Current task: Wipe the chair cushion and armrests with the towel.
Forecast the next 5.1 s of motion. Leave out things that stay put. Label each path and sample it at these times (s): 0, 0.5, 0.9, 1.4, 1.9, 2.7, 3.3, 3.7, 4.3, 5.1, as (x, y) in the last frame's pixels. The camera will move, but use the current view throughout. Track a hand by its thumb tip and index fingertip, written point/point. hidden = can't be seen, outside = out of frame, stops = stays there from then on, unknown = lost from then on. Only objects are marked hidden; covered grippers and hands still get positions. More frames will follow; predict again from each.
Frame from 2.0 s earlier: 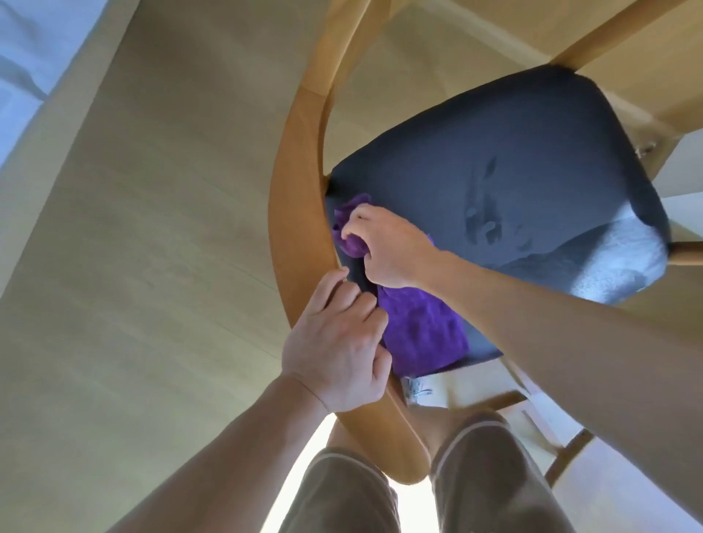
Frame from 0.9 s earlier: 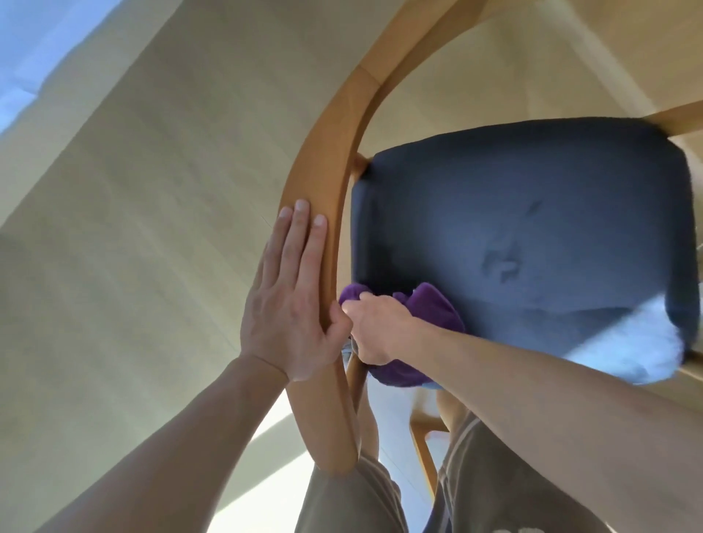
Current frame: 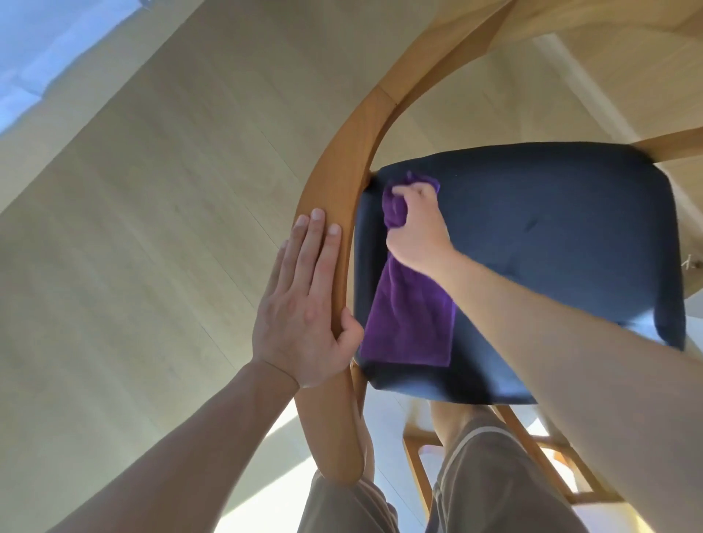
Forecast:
purple towel: (411, 286) (410, 278) (407, 256) (413, 246) (433, 241) (398, 319) (400, 314) (420, 272) (421, 295) (446, 348)
left hand: (347, 299)/(326, 222) (351, 252)/(342, 166) (364, 195)/(361, 106) (358, 202)/(384, 144) (355, 205)/(379, 159) (364, 201)/(377, 184) (363, 201)/(375, 191) (368, 229)/(350, 236) (364, 241)/(375, 226) (374, 248)/(383, 222)
right hand: (394, 235)/(392, 196) (394, 221)/(379, 204) (371, 210)/(373, 180) (378, 197)/(374, 159) (433, 197)/(439, 167) (390, 277)/(378, 270) (388, 269)/(386, 270) (433, 240)/(436, 214) (419, 286)/(416, 262) (454, 303)/(447, 290)

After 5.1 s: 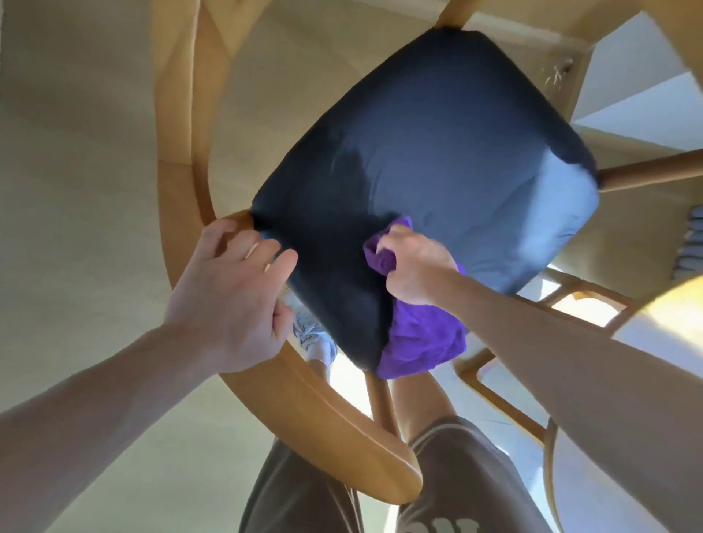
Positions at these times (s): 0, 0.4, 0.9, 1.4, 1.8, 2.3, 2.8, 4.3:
purple towel: (418, 310) (423, 320) (416, 324) (435, 305) (462, 275) (453, 266) (441, 269) (399, 257)
left hand: (282, 294)/(279, 259) (322, 252)/(341, 199) (338, 279)/(361, 190) (339, 280)/(362, 192) (340, 281)/(365, 191) (341, 281)/(363, 189) (342, 278)/(364, 188) (343, 239)/(338, 167)
right hand: (397, 268)/(384, 261) (401, 301)/(386, 291) (371, 324)/(360, 301) (405, 264)/(408, 231) (511, 216)/(525, 199) (492, 205)/(502, 185) (453, 205)/(462, 182) (345, 229)/(350, 201)

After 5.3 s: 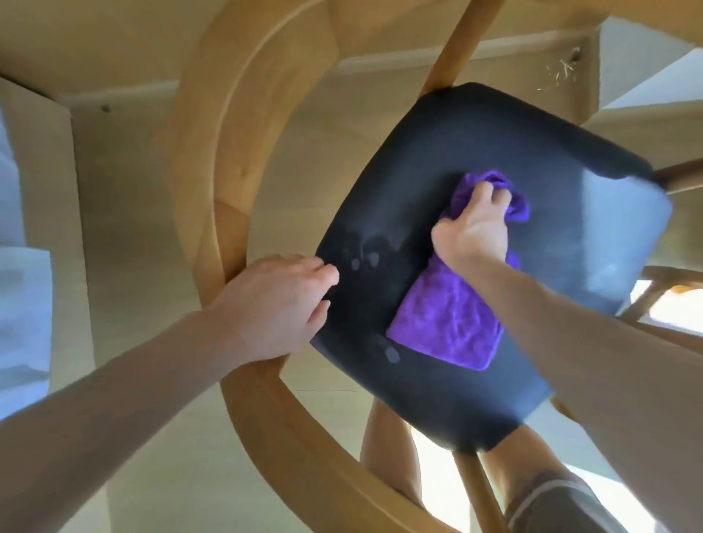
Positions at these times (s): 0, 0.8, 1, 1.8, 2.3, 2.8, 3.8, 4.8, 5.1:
purple towel: (458, 284) (408, 308) (426, 261) (395, 282) (385, 266) (397, 221) (411, 246) (390, 257) (393, 250)
left hand: (333, 295)/(339, 281) (299, 313)/(283, 310) (301, 310)/(287, 308) (299, 315)/(286, 304) (294, 318)/(285, 310) (292, 307)/(275, 306) (292, 313)/(277, 304) (291, 313)/(277, 304) (292, 306)/(278, 304)
right hand: (457, 224)/(472, 200) (357, 276)/(351, 266) (436, 195)/(446, 174) (321, 285)/(311, 264) (323, 252)/(322, 241) (394, 163)/(401, 138) (423, 186)/(437, 139) (412, 194)/(386, 181) (377, 242)/(372, 192)

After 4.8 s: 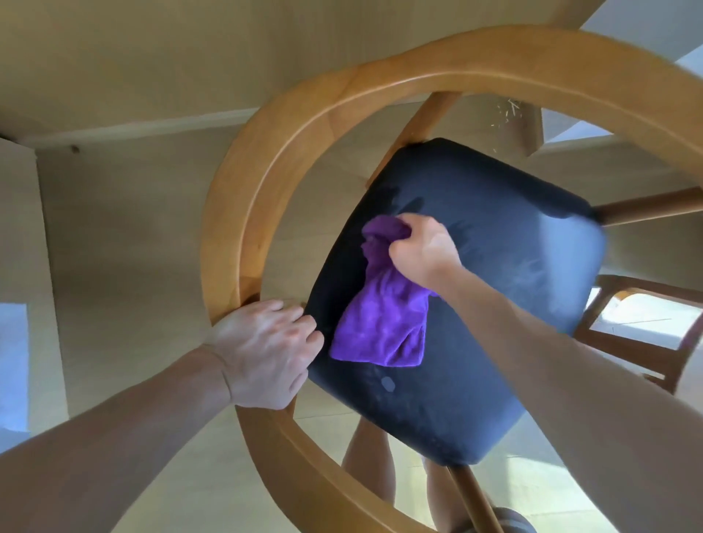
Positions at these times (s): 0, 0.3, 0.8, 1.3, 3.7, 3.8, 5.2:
purple towel: (387, 301) (385, 290) (395, 283) (418, 244) (399, 244) (406, 236) (412, 225)
right hand: (402, 246)/(377, 233) (371, 284)/(362, 238) (391, 266)/(384, 230) (428, 199)/(428, 161) (385, 197)/(379, 164) (409, 182)/(409, 147) (405, 187)/(405, 147)

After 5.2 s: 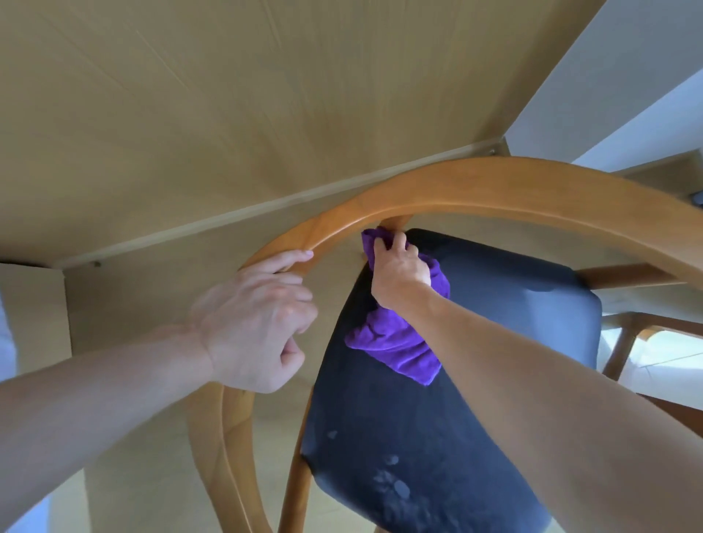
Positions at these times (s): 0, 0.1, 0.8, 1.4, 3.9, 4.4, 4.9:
purple towel: (400, 316) (395, 322) (404, 322) (406, 348) (432, 364) (483, 375) (515, 385)
right hand: (387, 283)/(382, 244) (377, 289)/(375, 262) (395, 286)/(391, 272) (403, 325)/(399, 303) (441, 342)/(440, 318) (470, 316)/(479, 296) (528, 326)/(529, 288)

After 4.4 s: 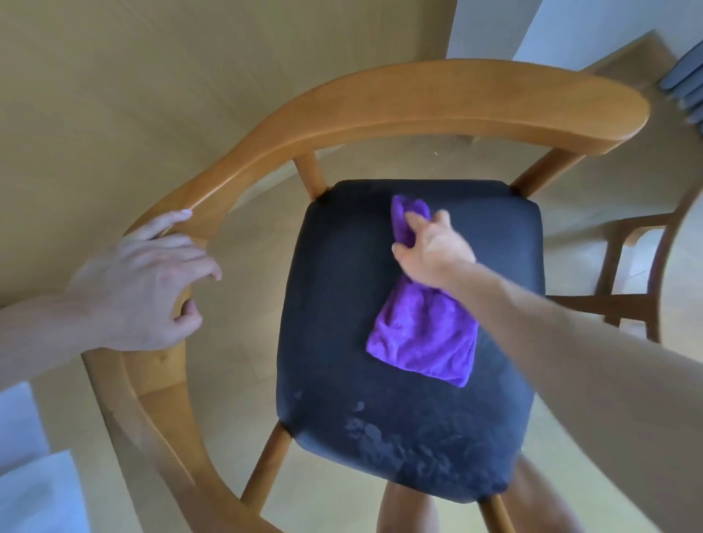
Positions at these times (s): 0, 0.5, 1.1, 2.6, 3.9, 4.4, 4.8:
purple towel: (424, 306) (456, 308) (463, 305) (487, 358) (503, 336) (505, 387) (489, 445)
right hand: (397, 251)/(407, 230) (455, 247)/(453, 209) (451, 242)/(447, 202) (478, 316)/(460, 293) (498, 286)/(501, 234) (511, 323)/(523, 270) (484, 407)/(475, 374)

